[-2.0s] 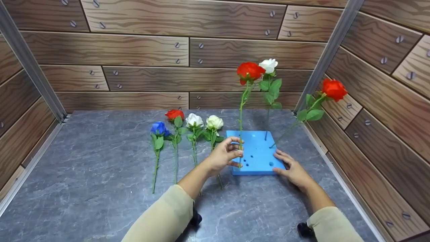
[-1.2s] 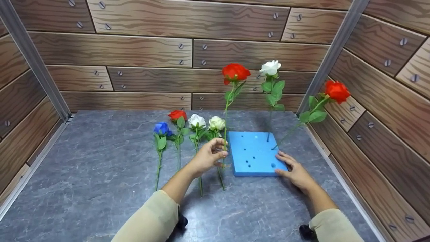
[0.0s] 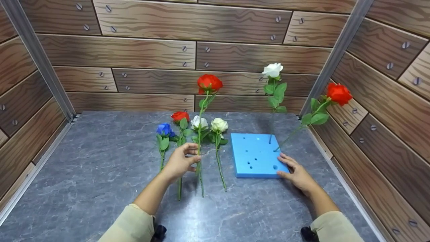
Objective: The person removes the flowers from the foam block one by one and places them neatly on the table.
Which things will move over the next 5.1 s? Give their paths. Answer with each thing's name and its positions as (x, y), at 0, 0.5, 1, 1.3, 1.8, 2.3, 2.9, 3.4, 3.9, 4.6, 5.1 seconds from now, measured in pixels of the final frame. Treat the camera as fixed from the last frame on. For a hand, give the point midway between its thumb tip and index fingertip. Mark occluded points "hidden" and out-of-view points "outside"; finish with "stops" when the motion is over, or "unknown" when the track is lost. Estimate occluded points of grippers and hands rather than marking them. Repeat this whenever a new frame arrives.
red rose with few leaves: (200, 120) (193, 122) (181, 129) (170, 130) (155, 132) (146, 137) (142, 146) stops
left hand: (208, 155) (198, 158) (187, 161) (178, 161) (165, 163) (156, 164) (151, 169) (149, 172) (148, 174) (156, 165) (176, 165)

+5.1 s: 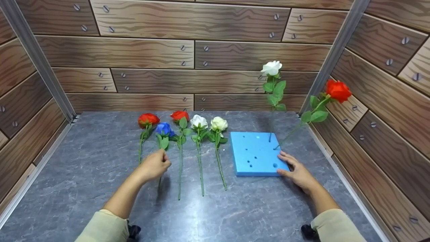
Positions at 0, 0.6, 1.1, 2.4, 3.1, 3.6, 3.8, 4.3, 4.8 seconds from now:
left hand: (176, 165) (205, 165) (225, 165) (262, 160) (276, 154) (283, 147) stops

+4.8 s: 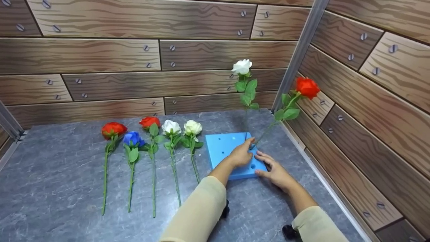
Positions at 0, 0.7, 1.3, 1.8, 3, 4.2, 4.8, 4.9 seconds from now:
leafy red rose: (283, 112) (274, 117) (273, 118) (273, 119) (244, 104) (238, 97) (228, 101) (227, 103)
left hand: (259, 147) (260, 146) (261, 146) (262, 145) (255, 140) (255, 138) (244, 145) (242, 147)

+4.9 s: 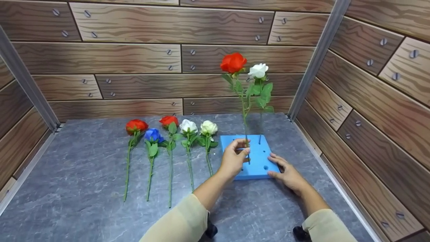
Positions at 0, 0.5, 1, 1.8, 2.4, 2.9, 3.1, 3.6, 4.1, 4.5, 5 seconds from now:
leafy red rose: (243, 104) (240, 110) (229, 113) (205, 117) (182, 122) (167, 126) (160, 130) (140, 138) (121, 142) (108, 146) (104, 152)
left hand: (256, 147) (246, 154) (234, 157) (210, 160) (192, 163) (174, 165) (167, 168) (146, 173) (128, 177) (116, 178) (109, 182)

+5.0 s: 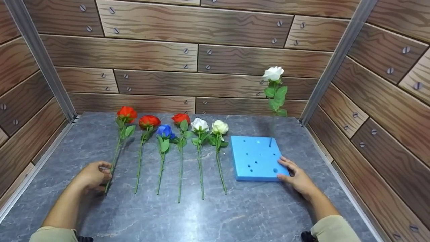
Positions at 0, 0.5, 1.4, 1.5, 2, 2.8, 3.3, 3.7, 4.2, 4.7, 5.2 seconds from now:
left hand: (122, 173) (120, 176) (122, 179) (122, 178) (135, 164) (167, 159) (181, 161) (192, 158) (205, 156) (224, 155) (242, 157)

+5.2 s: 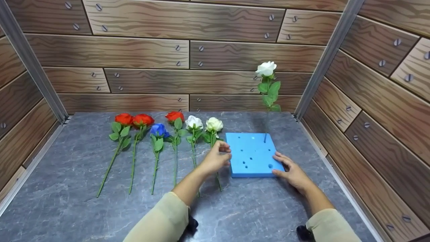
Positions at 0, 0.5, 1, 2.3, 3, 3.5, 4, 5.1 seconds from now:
leafy white rose: (267, 100) (267, 100) (267, 100) (267, 100) (267, 100) (267, 101) (266, 101) (266, 109)
left hand: (236, 154) (248, 152) (260, 150) (270, 139) (269, 139) (272, 139) stops

